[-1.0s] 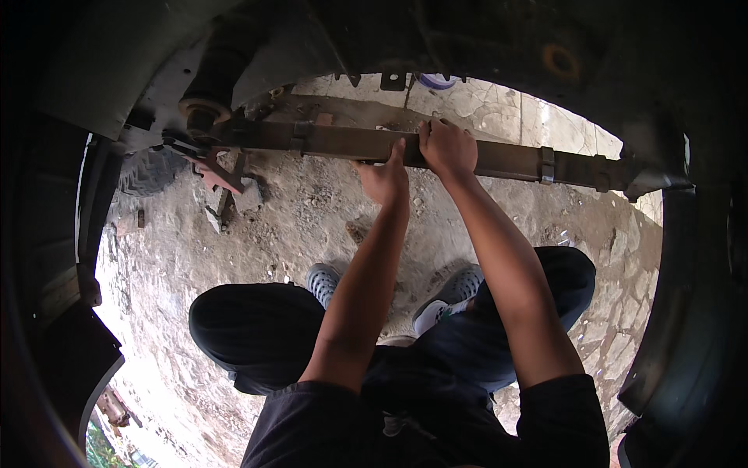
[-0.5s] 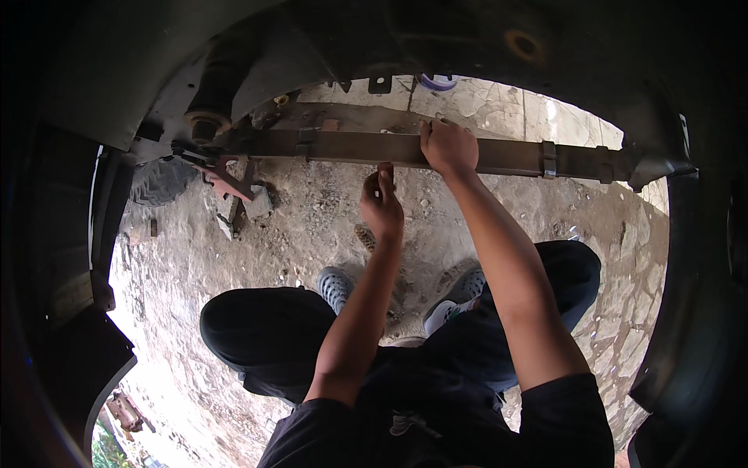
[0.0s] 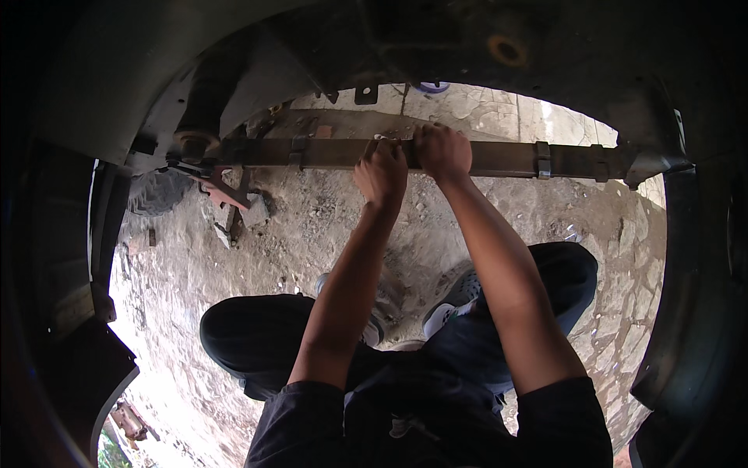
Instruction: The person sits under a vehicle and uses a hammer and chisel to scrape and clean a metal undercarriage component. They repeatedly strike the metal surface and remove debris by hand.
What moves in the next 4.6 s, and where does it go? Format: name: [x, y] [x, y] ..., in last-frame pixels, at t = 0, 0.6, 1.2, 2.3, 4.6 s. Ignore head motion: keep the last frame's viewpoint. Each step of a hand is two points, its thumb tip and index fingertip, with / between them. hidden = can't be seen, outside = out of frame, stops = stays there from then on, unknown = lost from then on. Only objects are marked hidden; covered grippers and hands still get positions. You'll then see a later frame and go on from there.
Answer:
left hand: [397, 145]/[389, 147] [400, 151]/[394, 157] [403, 157]/[395, 162] [401, 153]/[393, 160] [393, 178]/[387, 183]

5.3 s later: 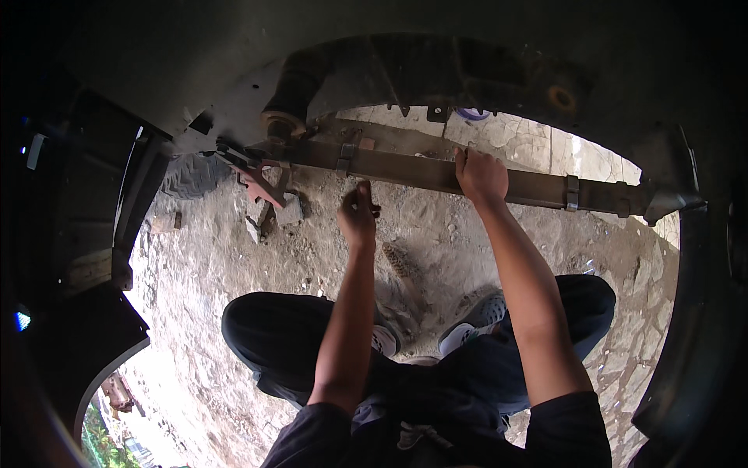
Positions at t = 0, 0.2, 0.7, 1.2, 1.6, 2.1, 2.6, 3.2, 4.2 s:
small reddish-brown piece of sandpaper: [356, 199] [333, 177] hidden hidden hidden [345, 144] [344, 151] [354, 153] [399, 231]
left hand: [364, 186]/[368, 192] [347, 161]/[337, 160] [348, 166]/[347, 159] [342, 151]/[337, 146] [353, 141]/[346, 133] [351, 143]/[350, 137] [349, 149]/[344, 125] [367, 158]/[361, 140] [387, 240]/[379, 232]
right hand: [460, 151]/[470, 164] [461, 151]/[471, 164] [460, 154]/[469, 165] [461, 153]/[467, 162] [463, 155]/[469, 164] [459, 155]/[466, 163] [459, 154]/[466, 163] [464, 154]/[469, 163] [410, 217]/[418, 204]

